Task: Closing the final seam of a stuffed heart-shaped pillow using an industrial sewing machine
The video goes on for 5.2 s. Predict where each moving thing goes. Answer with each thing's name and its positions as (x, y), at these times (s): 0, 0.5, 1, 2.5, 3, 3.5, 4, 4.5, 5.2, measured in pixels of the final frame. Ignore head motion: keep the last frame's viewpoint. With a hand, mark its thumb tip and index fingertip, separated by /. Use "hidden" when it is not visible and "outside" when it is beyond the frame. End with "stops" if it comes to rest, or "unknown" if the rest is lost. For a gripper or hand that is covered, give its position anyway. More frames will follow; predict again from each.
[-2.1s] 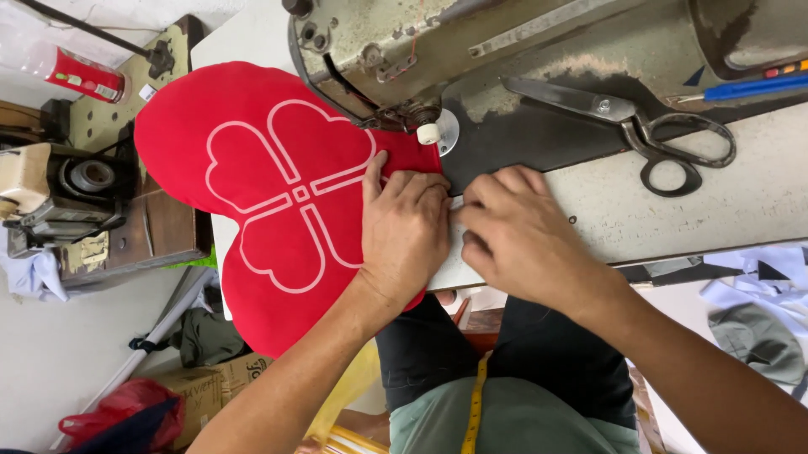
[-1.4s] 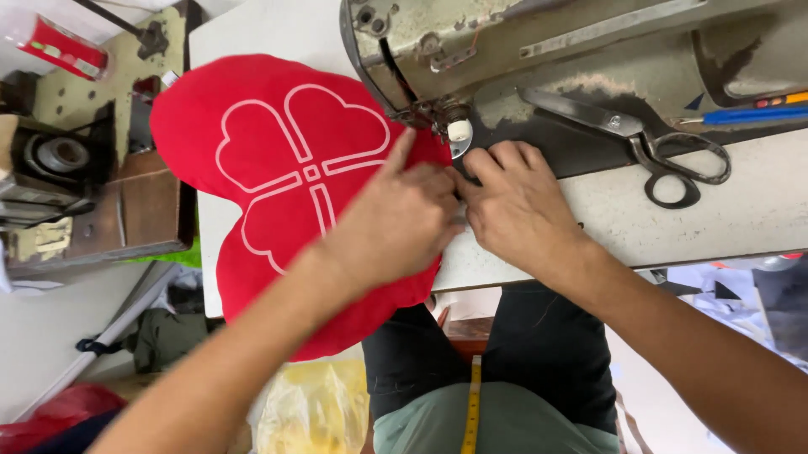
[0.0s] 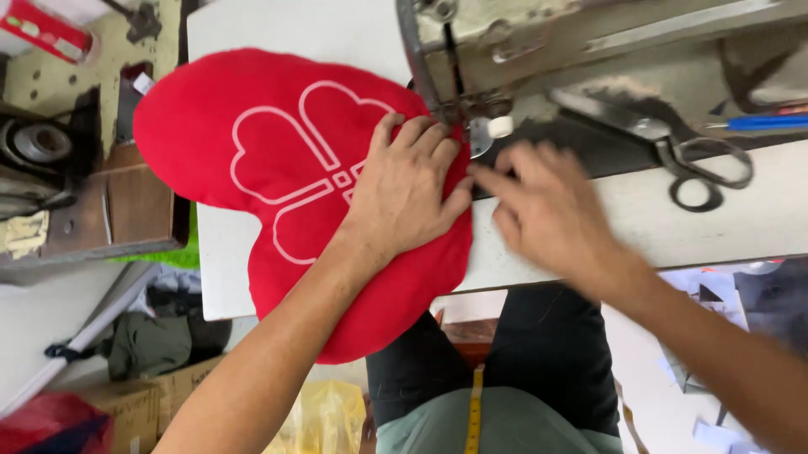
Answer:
red heart-shaped pillow with clover print: (322, 189) (336, 192) (349, 155) (337, 156) (340, 154) (346, 154) (351, 158) stops
left hand: (473, 182)/(452, 155) (469, 179)/(461, 153) (461, 218)/(451, 194) (488, 211)/(462, 204) (454, 199)/(453, 185) (474, 199)/(459, 180) (455, 184)/(447, 176) (459, 178)/(454, 178) (458, 194)/(447, 195)
right hand: (505, 202)/(476, 167) (499, 311)/(473, 292) (410, 306)/(402, 285) (476, 234)/(482, 219) (487, 238)/(496, 234) (490, 238)/(502, 240) (492, 236)/(490, 213) (491, 236)/(490, 211) (491, 223)/(483, 196)

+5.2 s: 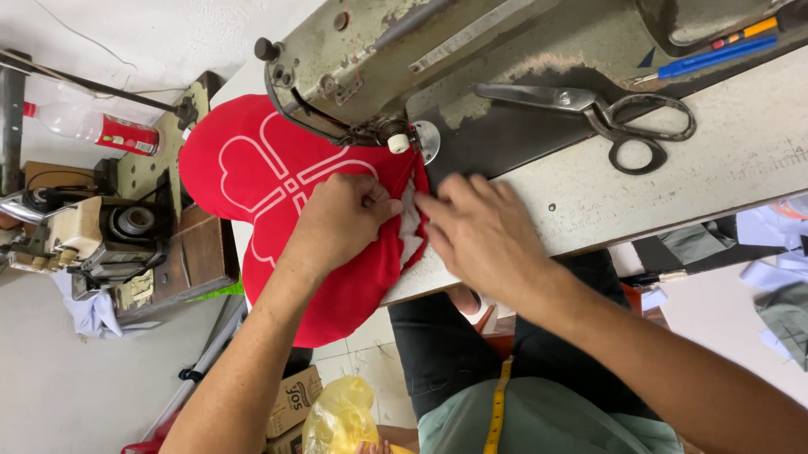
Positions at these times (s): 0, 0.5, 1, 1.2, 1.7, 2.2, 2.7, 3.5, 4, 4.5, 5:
red heart-shaped pillow with clover print: (293, 197) (290, 196) (289, 197) (287, 196) (293, 195) (295, 194) (296, 195) (295, 195) (295, 190) (288, 177) (289, 179)
left hand: (391, 206)/(388, 207) (394, 209)/(395, 209) (395, 204)/(393, 209) (395, 207)/(391, 207) (410, 212)/(405, 215) (421, 215)/(419, 215) (416, 215)/(416, 210) (417, 219)/(420, 215) (407, 215)/(414, 208) (405, 190)/(409, 182) (413, 207)/(403, 197)
right hand: (428, 225)/(419, 202) (411, 184)/(402, 184) (402, 176)/(401, 181) (419, 205)/(405, 177) (431, 248)/(428, 216) (429, 246)/(427, 218) (436, 245)/(448, 224) (431, 244)/(438, 222) (426, 241)/(424, 203) (433, 223)/(436, 184) (420, 265)/(420, 218)

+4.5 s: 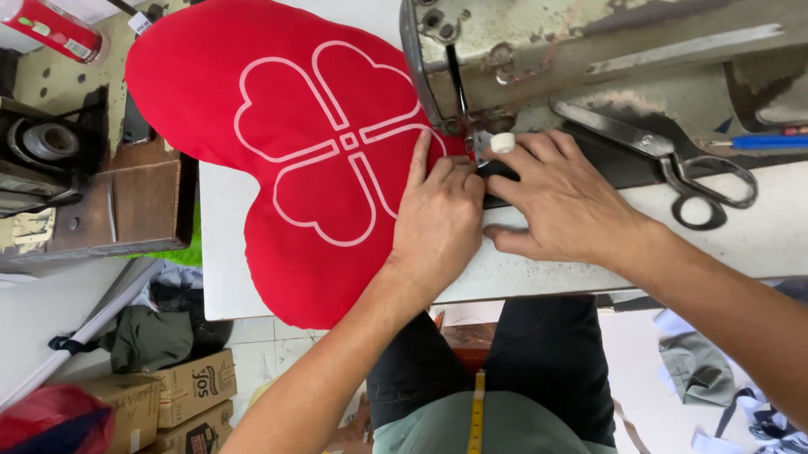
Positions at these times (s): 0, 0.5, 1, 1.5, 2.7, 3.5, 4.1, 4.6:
red heart-shaped pillow with clover print: (335, 146) (348, 150) (348, 148) (356, 148) (357, 142) (345, 150) (335, 136) (350, 133)
left hand: (470, 195)/(474, 187) (471, 214)/(465, 201) (466, 202)/(459, 198) (464, 195)/(464, 194) (483, 204)/(472, 206) (484, 212)/(478, 209) (471, 193)/(472, 192) (478, 190)/(469, 189)
right hand: (489, 235)/(498, 195) (467, 277)/(478, 227) (472, 276)/(480, 230) (477, 273)/(481, 227) (476, 272)/(481, 227) (482, 270)/(487, 231) (491, 249)/(491, 205) (473, 267)/(488, 206)

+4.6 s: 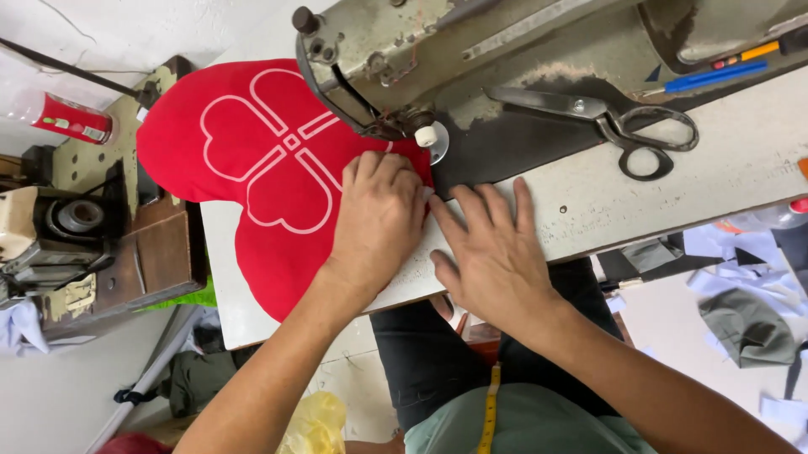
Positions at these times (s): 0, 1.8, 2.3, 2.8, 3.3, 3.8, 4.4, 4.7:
red heart-shaped pillow with clover print: (293, 158) (315, 211) (315, 208) (315, 212) (312, 212) (300, 207) (269, 155) (277, 161)
left hand: (422, 185)/(415, 186) (251, 164)/(214, 148) (253, 165)/(212, 148) (244, 166)/(212, 151) (423, 210)/(407, 206) (427, 194)/(418, 199) (541, 277)/(530, 285) (405, 214)/(406, 185)
right hand: (434, 257)/(434, 198) (548, 197)/(540, 160) unknown

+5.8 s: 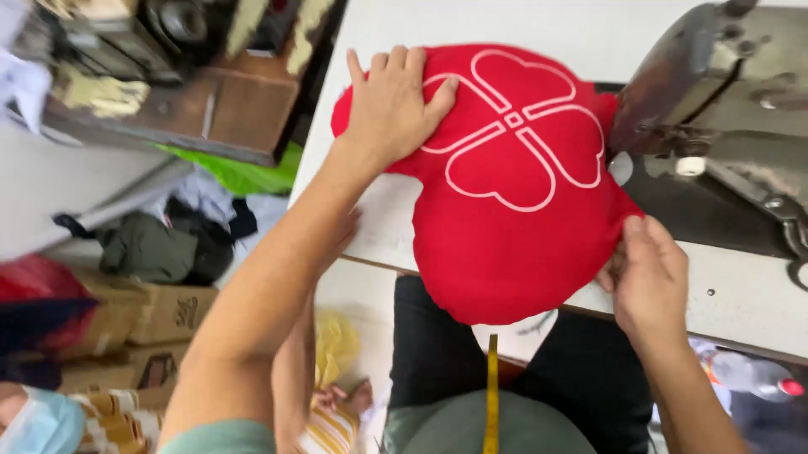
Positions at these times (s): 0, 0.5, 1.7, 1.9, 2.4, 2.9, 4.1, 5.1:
red heart-shaped pillow with clover print: (499, 158) (485, 168) (498, 164) (495, 165) (494, 165) (500, 162) (500, 135) (520, 131)
left hand: (453, 85)/(417, 72) (616, 210)/(586, 194) (597, 204)/(596, 201) (602, 207)/(595, 206) (607, 218)/(598, 217) (610, 246)/(600, 200) (590, 207)/(597, 168) (619, 212)/(603, 215)
right hand: (630, 219)/(620, 242) (583, 243)/(576, 253) (604, 258)/(611, 230) (605, 258)/(612, 228) (601, 261)/(610, 234) (606, 261)/(615, 238) (590, 246)/(608, 208) (603, 258)/(625, 209)

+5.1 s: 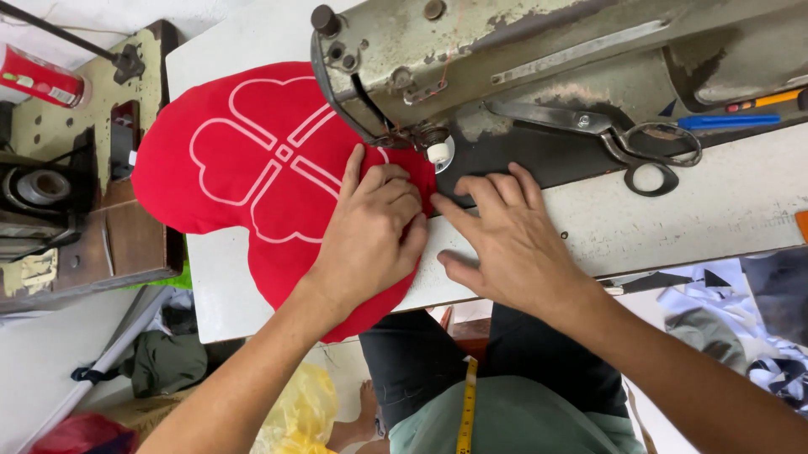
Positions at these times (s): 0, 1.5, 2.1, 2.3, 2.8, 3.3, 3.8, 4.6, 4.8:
red heart-shaped pillow with clover print: (293, 180) (291, 178) (290, 178) (289, 179) (287, 197) (287, 195) (308, 199) stops
left hand: (424, 216)/(416, 221) (423, 220)/(421, 219) (428, 227)/(430, 229) (432, 250)/(423, 241) (399, 260)/(399, 219) (403, 242)/(400, 200) (406, 225)/(406, 195) (427, 255)/(438, 225) (420, 252)/(435, 227)
right hand: (441, 257)/(442, 202) (447, 242)/(435, 200) (453, 244)/(438, 209) (453, 244)/(429, 201) (446, 238)/(428, 193) (444, 228)/(430, 180) (432, 235)/(414, 231) (453, 249)/(468, 262) (447, 252)/(468, 253)

